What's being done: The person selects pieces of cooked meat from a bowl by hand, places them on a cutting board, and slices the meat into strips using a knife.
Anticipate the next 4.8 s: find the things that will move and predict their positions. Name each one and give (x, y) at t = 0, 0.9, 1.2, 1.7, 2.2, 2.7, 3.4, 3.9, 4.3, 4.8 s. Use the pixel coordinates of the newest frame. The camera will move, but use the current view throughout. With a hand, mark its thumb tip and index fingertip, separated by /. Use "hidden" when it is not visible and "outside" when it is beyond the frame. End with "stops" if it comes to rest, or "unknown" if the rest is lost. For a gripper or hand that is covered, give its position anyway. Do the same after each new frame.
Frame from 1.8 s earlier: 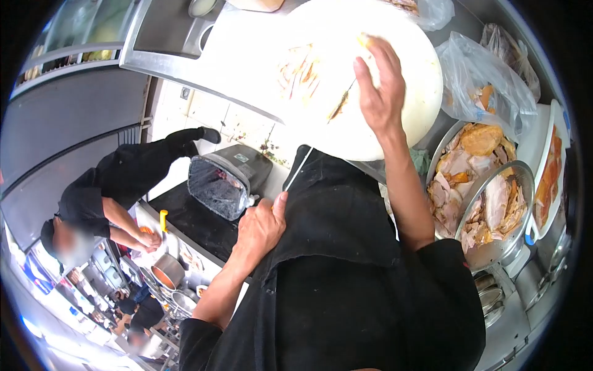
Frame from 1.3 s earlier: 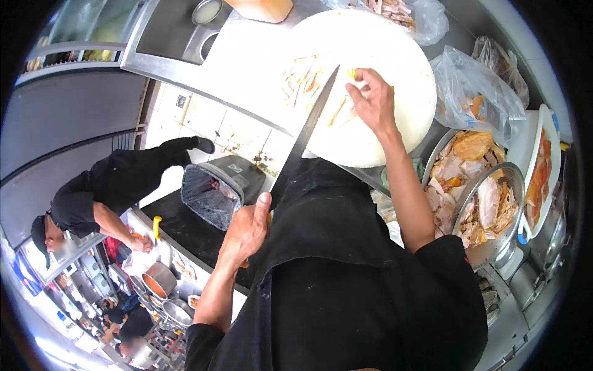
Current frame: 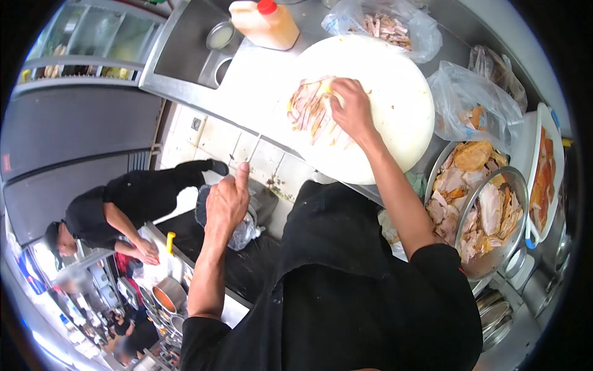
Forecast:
long knife with yellow handle: (255, 150) (282, 179) (288, 176) (347, 67) (312, 84) (287, 143) (271, 184) (261, 183) (250, 184) (255, 180)
bunch of sliced meat strips: (311, 107) (346, 109) (330, 94) (381, 8) (383, 27) stops
piece of cooked meat with golden skin: (491, 209) (491, 209) (491, 209) (491, 209) (491, 209) (498, 208) (508, 207) (352, 124) (343, 111) (331, 103)
left hand: (244, 164)/(237, 191) (260, 184)/(254, 216) (271, 179)/(266, 212) (332, 62)/(334, 95) (294, 85)/(302, 120) (265, 156)/(266, 187) (253, 196)/(257, 218) (248, 201)/(255, 225) (244, 212)/(254, 235) (250, 205)/(259, 229)
right hand: (335, 95)/(331, 88) (319, 115)/(347, 102) (322, 109)/(322, 99) (374, 13)/(377, 9) (355, 14)/(357, 11) (496, 196)/(516, 183) (505, 222)/(518, 212) (363, 144)/(367, 112) (361, 125)/(381, 104) (327, 103)/(325, 85)

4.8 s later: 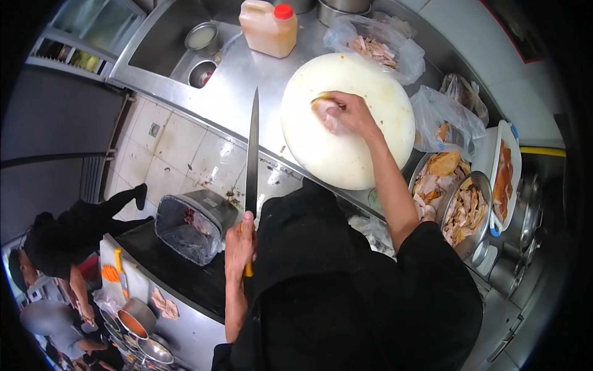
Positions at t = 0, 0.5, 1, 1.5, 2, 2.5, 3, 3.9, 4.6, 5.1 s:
long knife with yellow handle: (251, 185) (247, 188) (260, 193) (273, 171) (284, 197) (286, 182) (302, 142) (308, 156) (270, 171) (263, 180)
piece of cooked meat with golden skin: (328, 113) (316, 100) (304, 111) (302, 114) (322, 101) (385, 110) (375, 123) stops
long strip of fatty meat skin: hidden hidden hidden hidden (304, 117) (304, 117) (305, 121) (313, 126) (290, 118) (453, 115)
left hand: (247, 212)/(254, 238) (240, 216)/(249, 242) (248, 204)/(255, 232) (264, 170)/(267, 199) (276, 192)/(274, 221) (270, 198)/(267, 227) (283, 176)/(272, 196) (291, 187)/(277, 207) (259, 195)/(254, 225) (246, 210)/(254, 236)
right hand: (326, 113)/(325, 96) (313, 105)/(330, 94) (303, 116)/(308, 102) (301, 121)/(303, 109) (317, 106)/(325, 97) (377, 109)/(384, 105) (323, 138)/(332, 124) (334, 141)/(343, 135) (307, 129)/(304, 115) (455, 117)/(466, 116)

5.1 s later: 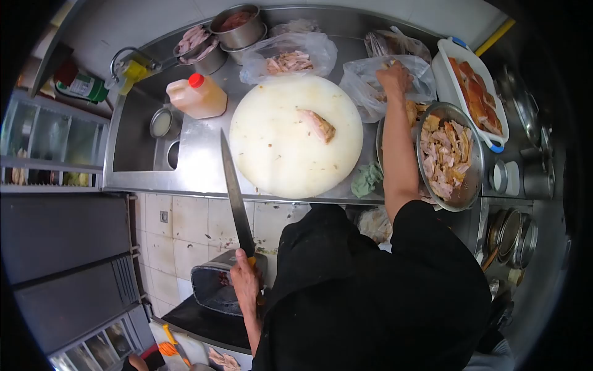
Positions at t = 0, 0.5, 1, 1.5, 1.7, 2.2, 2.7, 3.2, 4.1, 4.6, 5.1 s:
long knife with yellow handle: (241, 221) (251, 218) (259, 205) (270, 212) (275, 226) (275, 203) (274, 199) (277, 203) (274, 194) (278, 215) (283, 200)
piece of cooked meat with golden skin: (318, 124) (282, 139) (282, 159) (282, 159) (283, 157) (285, 155) (284, 156) (287, 156) (287, 153) (287, 156) (288, 150)
long strip of fatty meat skin: (385, 70) (386, 88) stops
left hand: (235, 250)/(255, 268) (248, 247)/(257, 267) (253, 238)/(255, 260) (265, 239)/(265, 261) (273, 259)/(270, 276) (268, 232)/(268, 254) (266, 223)/(267, 245) (269, 230)/(270, 254) (267, 221)/(269, 245) (271, 243)/(270, 267) (278, 226)/(279, 250)
right hand: (383, 71)/(393, 62) (300, 141)/(287, 128) (290, 154)/(290, 139) (284, 151)/(286, 138) (284, 151)/(287, 139) (286, 157)/(288, 143) (287, 156)/(289, 144) (289, 154)/(291, 141) (292, 149)/(294, 141) (292, 151)/(293, 143) (293, 145)/(294, 137)

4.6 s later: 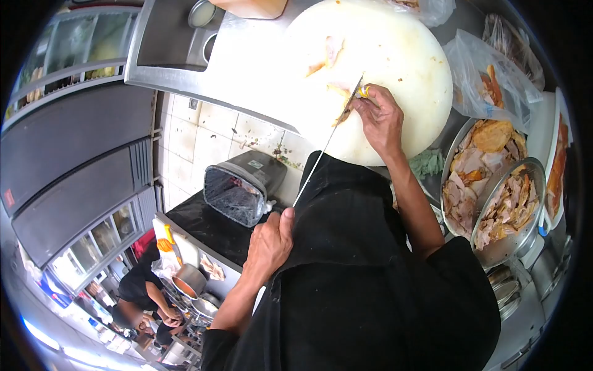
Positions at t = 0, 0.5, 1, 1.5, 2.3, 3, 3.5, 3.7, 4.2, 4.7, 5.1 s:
long knife with yellow handle: (309, 174) (323, 154) (327, 144) (276, 142) (274, 161) (290, 156) (291, 136) (294, 155) (285, 144) (287, 156) (282, 157)
piece of cooked meat with golden skin: (347, 109) (351, 103) (351, 110) (368, 129) stops
thin slice of cooked meat: (316, 68) (316, 68) (316, 68) (315, 67) (299, 73) (307, 93) (309, 92) (310, 94) (294, 89) stops
pale pink slice of cooked meat: hidden hidden hidden hidden hidden hidden hidden hidden (359, 88) (362, 79) (323, 82)
left hand: (290, 209)/(281, 228) (305, 187)/(297, 207) (311, 168)/(303, 191) (263, 182)/(267, 200) (264, 200)/(272, 218) (275, 192)/(277, 215) (277, 169)/(280, 193) (276, 189)/(280, 213) (272, 177)/(274, 200) (273, 187)/(274, 210) (268, 190)/(269, 211)
right hand: (356, 100)/(360, 90) (359, 94)/(365, 85) (357, 96)/(365, 90) (326, 58)/(322, 34) (315, 73)/(300, 62) (324, 84)/(322, 78) (326, 84)/(325, 78) (327, 85)/(325, 79) (360, 72)/(352, 58) (371, 83)/(367, 65) (326, 86)/(322, 67)

